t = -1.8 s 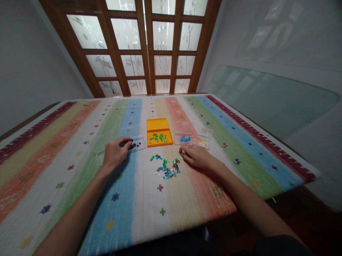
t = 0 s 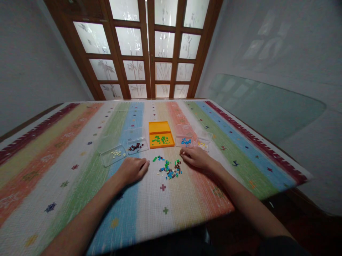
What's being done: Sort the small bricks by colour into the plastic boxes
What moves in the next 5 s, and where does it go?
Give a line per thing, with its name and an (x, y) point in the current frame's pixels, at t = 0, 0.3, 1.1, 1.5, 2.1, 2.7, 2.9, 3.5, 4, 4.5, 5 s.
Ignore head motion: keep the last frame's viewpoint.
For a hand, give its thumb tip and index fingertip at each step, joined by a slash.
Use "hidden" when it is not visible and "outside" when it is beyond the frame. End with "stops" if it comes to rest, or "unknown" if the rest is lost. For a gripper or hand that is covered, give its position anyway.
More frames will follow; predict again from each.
long green brick: (155, 159) (155, 159) (155, 159) (154, 160) (158, 136) (157, 138) (157, 139) hidden hidden hidden hidden
right hand: (183, 156)/(181, 157) (166, 157)/(165, 158) (156, 156)/(153, 156) (155, 160)/(155, 161) (162, 138)/(159, 138) (160, 139)/(157, 141) (161, 138)/(157, 138) (166, 159)/(165, 161) (161, 157)/(160, 159) (160, 160)/(157, 160) (158, 160)/(157, 160)

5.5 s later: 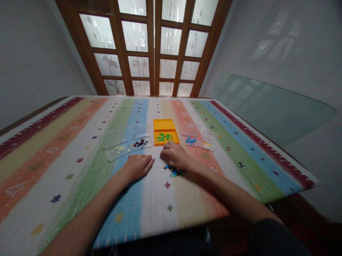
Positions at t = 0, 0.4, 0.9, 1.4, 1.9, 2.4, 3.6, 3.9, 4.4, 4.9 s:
small blue bricks: (164, 156) (164, 156) (165, 162) (175, 148) (185, 136) (189, 135) hidden hidden hidden hidden
right hand: (162, 156)/(161, 158) (165, 157)/(164, 158) (167, 161)/(166, 164) (168, 168)/(167, 173) (185, 137)/(185, 134) (188, 136)/(188, 135) (190, 136)/(183, 136) (185, 159)/(179, 160) (178, 165)/(174, 164) (161, 174)/(163, 177)

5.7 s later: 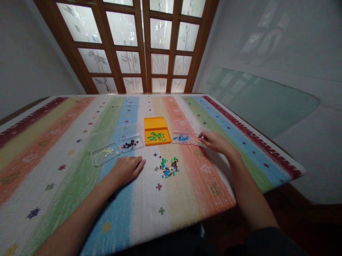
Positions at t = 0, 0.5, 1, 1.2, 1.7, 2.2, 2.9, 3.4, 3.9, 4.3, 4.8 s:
left hand: (145, 162)/(138, 169) (144, 162)/(138, 169) (145, 162)/(138, 169) (148, 163)/(145, 169) (158, 171)/(162, 168) (158, 170)/(162, 166) (160, 167)/(162, 168) (161, 178)/(169, 172) (158, 177)/(161, 174) (157, 176)/(162, 174) (158, 175)/(163, 178)
right hand: (200, 139)/(198, 140) (202, 136)/(197, 136) (177, 151)/(174, 152) (175, 151)/(175, 154) (171, 165)/(165, 166) (170, 169)/(161, 168) (178, 155)/(172, 155) (180, 154)/(173, 154) stops

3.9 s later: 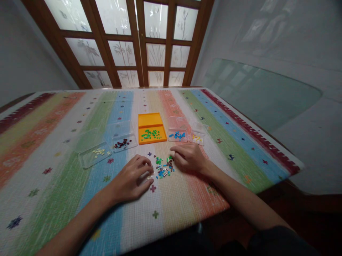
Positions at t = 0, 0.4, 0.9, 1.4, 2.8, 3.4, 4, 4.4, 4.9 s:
small white brick: (152, 174) (153, 173) (154, 173) (154, 171) (95, 148) (95, 150) (97, 153) hidden hidden
left hand: (152, 178)/(155, 175) (151, 178)/(157, 175) (152, 176)/(157, 178) (152, 175)/(157, 178) (92, 148)/(95, 149) (93, 150)/(94, 151) (88, 149)/(95, 147) (132, 155)/(136, 150) (154, 167)/(158, 150)

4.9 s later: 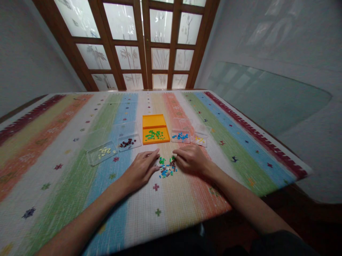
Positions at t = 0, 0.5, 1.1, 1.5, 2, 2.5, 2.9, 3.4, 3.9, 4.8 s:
small dark brown brick: hidden (161, 166) (159, 166) (158, 166) (158, 166) (149, 156) (126, 140) (125, 141) (126, 143) hidden
left hand: (157, 167)/(162, 150) (156, 169)/(164, 168) (156, 169)/(162, 170) (154, 169)/(160, 170) (155, 170)/(159, 174) (145, 159)/(150, 159) (125, 140)/(128, 141) (123, 141)/(127, 141) (119, 138)/(125, 133) (131, 147)/(131, 142)

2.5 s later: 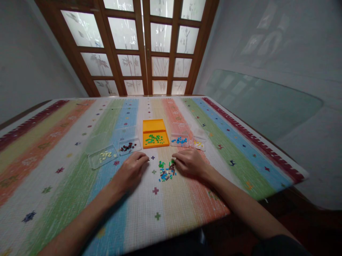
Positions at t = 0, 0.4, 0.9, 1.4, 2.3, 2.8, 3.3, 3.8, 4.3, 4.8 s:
small dark brown brick: (149, 160) (127, 144) (126, 145) (127, 147) hidden hidden hidden hidden hidden hidden
left hand: (145, 162)/(150, 162) (126, 144)/(129, 145) (124, 145)/(128, 145) (120, 142)/(126, 137) (132, 151)/(132, 146) (132, 152)/(130, 147) (137, 152)/(140, 147) (159, 169)/(163, 163) (160, 170)/(166, 165) (164, 166)/(167, 162)

